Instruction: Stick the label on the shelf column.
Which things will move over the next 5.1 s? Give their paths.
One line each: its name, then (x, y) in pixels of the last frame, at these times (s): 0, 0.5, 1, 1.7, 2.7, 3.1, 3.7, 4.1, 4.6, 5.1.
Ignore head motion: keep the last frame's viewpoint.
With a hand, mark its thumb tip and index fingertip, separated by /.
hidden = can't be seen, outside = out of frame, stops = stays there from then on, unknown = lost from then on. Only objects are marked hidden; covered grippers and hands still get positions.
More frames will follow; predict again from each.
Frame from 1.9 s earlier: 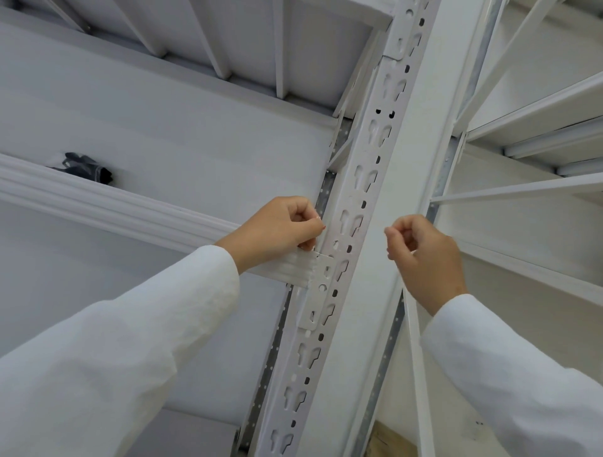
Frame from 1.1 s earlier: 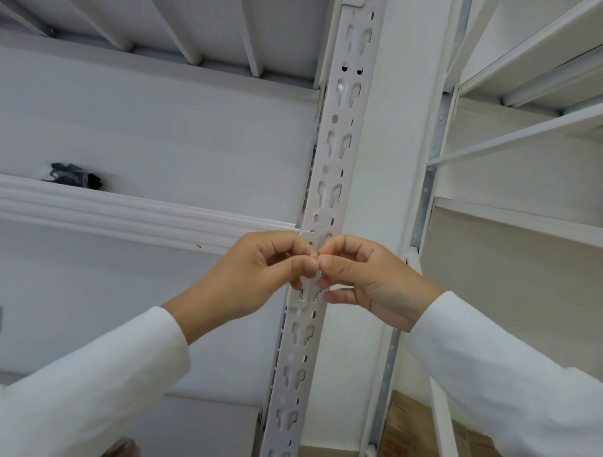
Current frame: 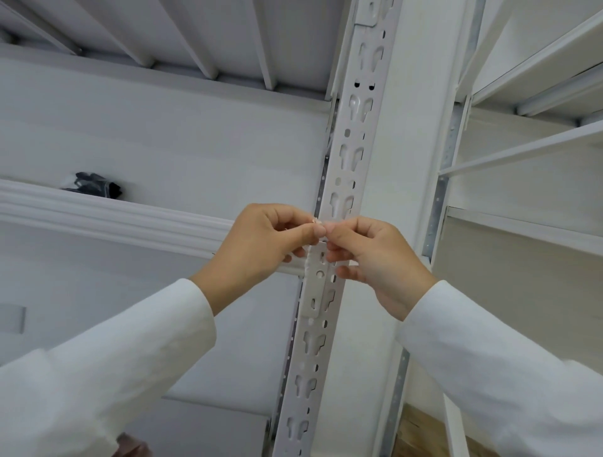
small scrap of old label: (322, 231) (181, 258) (123, 356) (79, 433) (85, 450) (88, 447) hidden hidden hidden hidden
left hand: (328, 226)/(326, 230) (183, 255)/(185, 260) (80, 370)/(73, 380) (79, 439)/(77, 443) (80, 444)/(80, 449) (81, 443)/(82, 448) (74, 443)/(80, 447) (87, 448)/(83, 443) (84, 426)/(83, 438) (100, 426)/(75, 438)
right hand: (320, 223)/(323, 235) (184, 258)/(174, 271) (85, 365)/(83, 377) (70, 434)/(74, 447) (85, 452)/outside (94, 441)/outside (88, 436)/outside (75, 440)/(74, 456) (85, 432)/(86, 453) (132, 393)/(139, 398)

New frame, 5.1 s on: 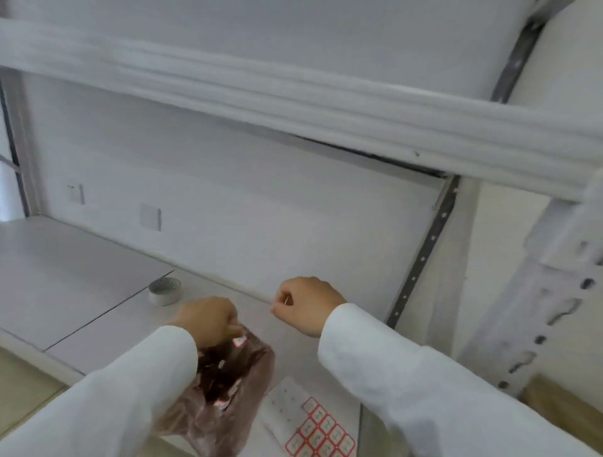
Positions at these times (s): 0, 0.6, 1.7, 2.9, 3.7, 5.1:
left hand: (244, 325)/(226, 331) outside outside outside outside outside
right hand: (276, 305)/(280, 310) outside outside outside outside outside

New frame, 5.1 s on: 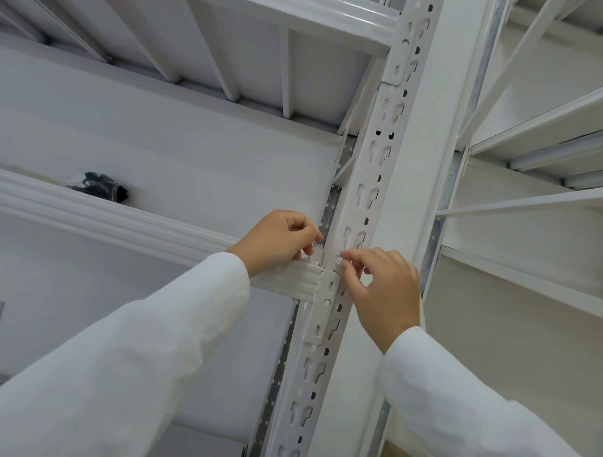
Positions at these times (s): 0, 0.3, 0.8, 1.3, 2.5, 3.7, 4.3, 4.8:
left hand: (315, 228)/(322, 239) (315, 229)/(322, 240) (315, 230)/(322, 242) (337, 247)/(338, 247) (324, 228)/(321, 237) (325, 231)/(321, 239) (329, 225)/(312, 256) (185, 335)/(180, 350)
right hand: (344, 259)/(336, 258) (339, 257)/(338, 260) (344, 258)/(341, 269) (332, 243)/(326, 248) (345, 250)/(343, 252) (355, 246)/(353, 250) (374, 255)/(379, 278) (190, 376)/(189, 382)

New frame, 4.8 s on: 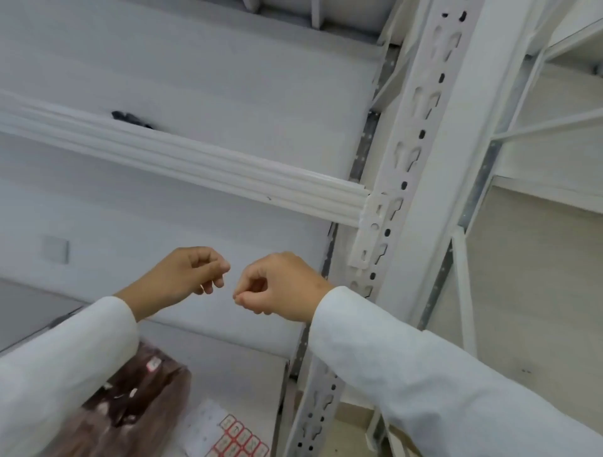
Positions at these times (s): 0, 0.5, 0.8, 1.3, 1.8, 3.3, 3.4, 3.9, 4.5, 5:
sheet of red-bordered labels: (226, 437) (226, 437) (226, 437) (226, 437) (214, 443) (203, 367) (204, 369) (201, 374) (205, 373) (206, 425)
red-bordered label marked 3-3: (228, 422) (228, 422) (228, 422) (228, 422) (229, 421) (208, 340) (209, 342) (208, 345) (205, 330) (203, 318)
left hand: (229, 262)/(226, 275) (112, 358)/(132, 354) (125, 358)/(118, 367) (160, 338)/(147, 346) (182, 339)/(172, 346) (208, 328)/(211, 341) (208, 329)/(210, 345) (212, 333)/(213, 339) (196, 321)/(198, 331) (205, 310)/(193, 318)
right hand: (239, 295)/(239, 301) (137, 352)/(145, 365) (151, 354)/(150, 364) (221, 418)/(241, 407) (217, 431)/(242, 415) (212, 330)/(207, 341) (212, 334)/(206, 344) (210, 334)/(205, 347) (221, 340)/(216, 353) (233, 334)/(228, 358)

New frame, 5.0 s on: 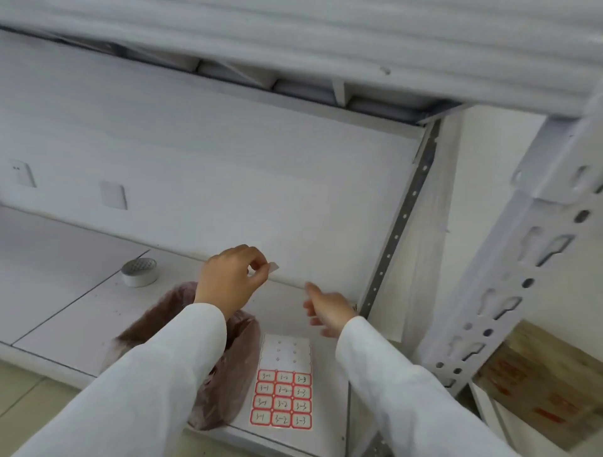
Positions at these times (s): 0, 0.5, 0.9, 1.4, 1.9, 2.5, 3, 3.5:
red-bordered label marked 3-3: (271, 268) (350, 213) outside outside outside outside outside outside
left hand: (273, 259)/(260, 268) (357, 218)/(339, 222) outside outside outside outside outside outside
right hand: (306, 284)/(302, 310) (343, 206)/(356, 231) outside outside outside outside outside outside

